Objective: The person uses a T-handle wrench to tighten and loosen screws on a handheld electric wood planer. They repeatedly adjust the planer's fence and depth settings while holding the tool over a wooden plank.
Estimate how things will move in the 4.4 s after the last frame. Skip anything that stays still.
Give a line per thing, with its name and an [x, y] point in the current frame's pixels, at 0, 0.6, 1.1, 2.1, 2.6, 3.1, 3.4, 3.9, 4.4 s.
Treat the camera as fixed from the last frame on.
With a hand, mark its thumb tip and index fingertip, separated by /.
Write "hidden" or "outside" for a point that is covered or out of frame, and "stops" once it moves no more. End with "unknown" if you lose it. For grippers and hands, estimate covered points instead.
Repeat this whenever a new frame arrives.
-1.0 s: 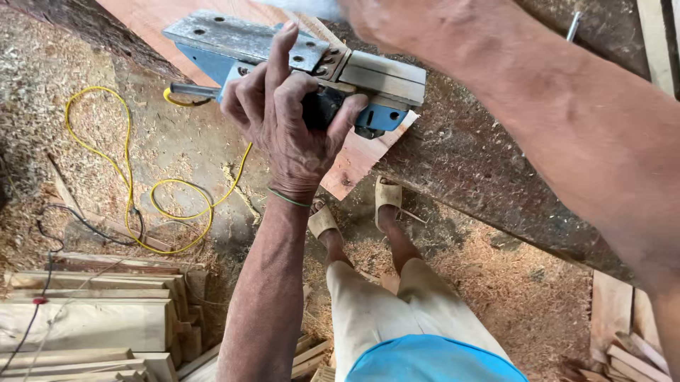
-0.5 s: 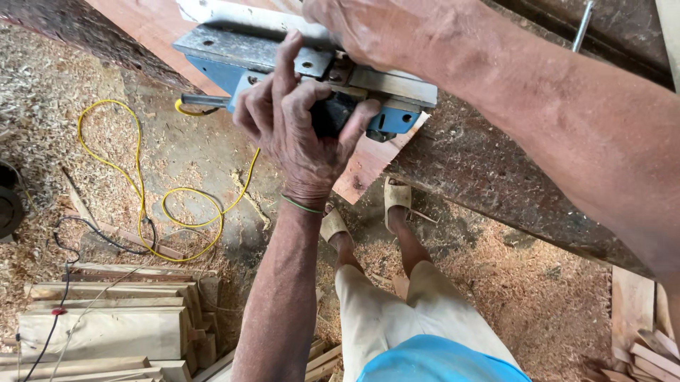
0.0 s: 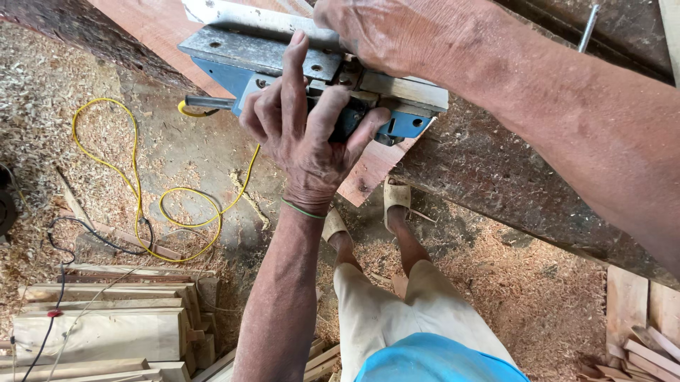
blue electric wood planer: [317, 83] [323, 82] [326, 85] [335, 89] [329, 96] [332, 94] [326, 84] [308, 81] [316, 117]
metal try square: [285, 23] [284, 23] [309, 18] hidden [283, 51] [372, 13] [485, 79] [453, 115] [453, 115]
small three-way socket wrench: hidden hidden hidden hidden hidden hidden outside [616, 151] [649, 75]
left hand: [392, 104]/[344, 89] [376, 105]/[319, 90] [382, 109]/[314, 78] [390, 106]/[335, 79] [386, 111]/[324, 84] [385, 116]/[316, 88] [371, 123]/[303, 91] [361, 135]/[303, 114] [399, 169]/[351, 153]
right hand: [356, 46]/[364, 32] [346, 37]/[359, 28] [374, 39]/[384, 23] unknown

